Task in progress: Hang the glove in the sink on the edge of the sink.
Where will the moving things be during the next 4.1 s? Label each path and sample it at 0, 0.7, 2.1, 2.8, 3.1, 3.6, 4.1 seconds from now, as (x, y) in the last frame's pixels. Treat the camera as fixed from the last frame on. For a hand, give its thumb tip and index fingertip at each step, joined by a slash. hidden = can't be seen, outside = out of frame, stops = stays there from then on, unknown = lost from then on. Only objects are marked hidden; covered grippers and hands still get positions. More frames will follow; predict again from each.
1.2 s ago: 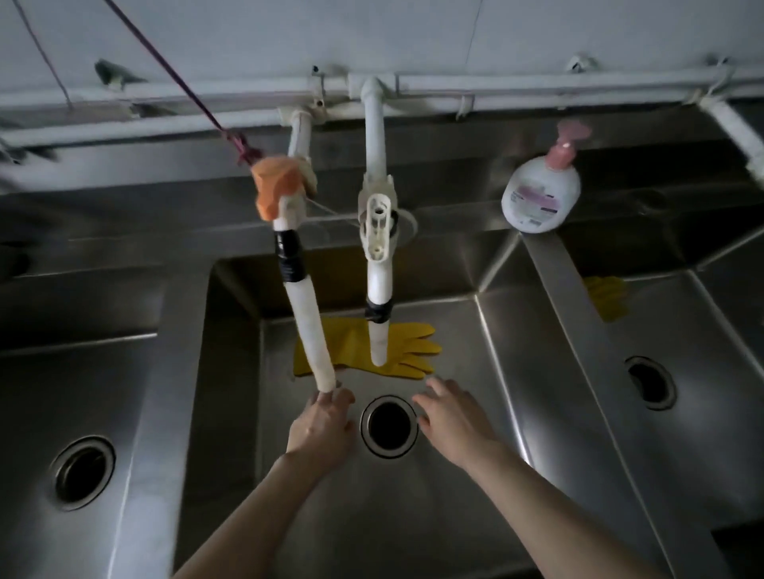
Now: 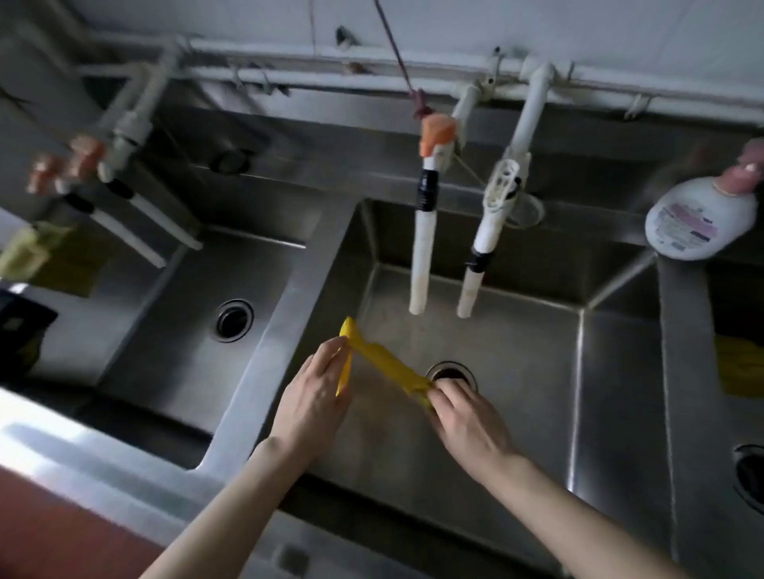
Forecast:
yellow rubber glove: (380, 358) outside (5, 300) (18, 289) stops
left hand: (348, 386)/(350, 351) outside outside (75, 391)/(89, 385) outside outside outside
right hand: (435, 415)/(432, 402) (59, 383)/(31, 378) (12, 291)/(21, 273) (111, 476)/(118, 480) outside outside outside

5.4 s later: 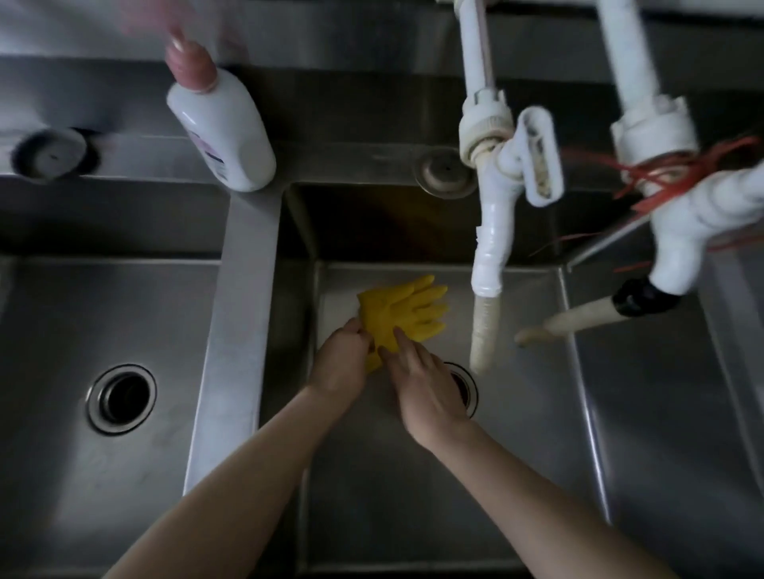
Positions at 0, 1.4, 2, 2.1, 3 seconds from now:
yellow rubber glove: (394, 316) hidden hidden hidden outside

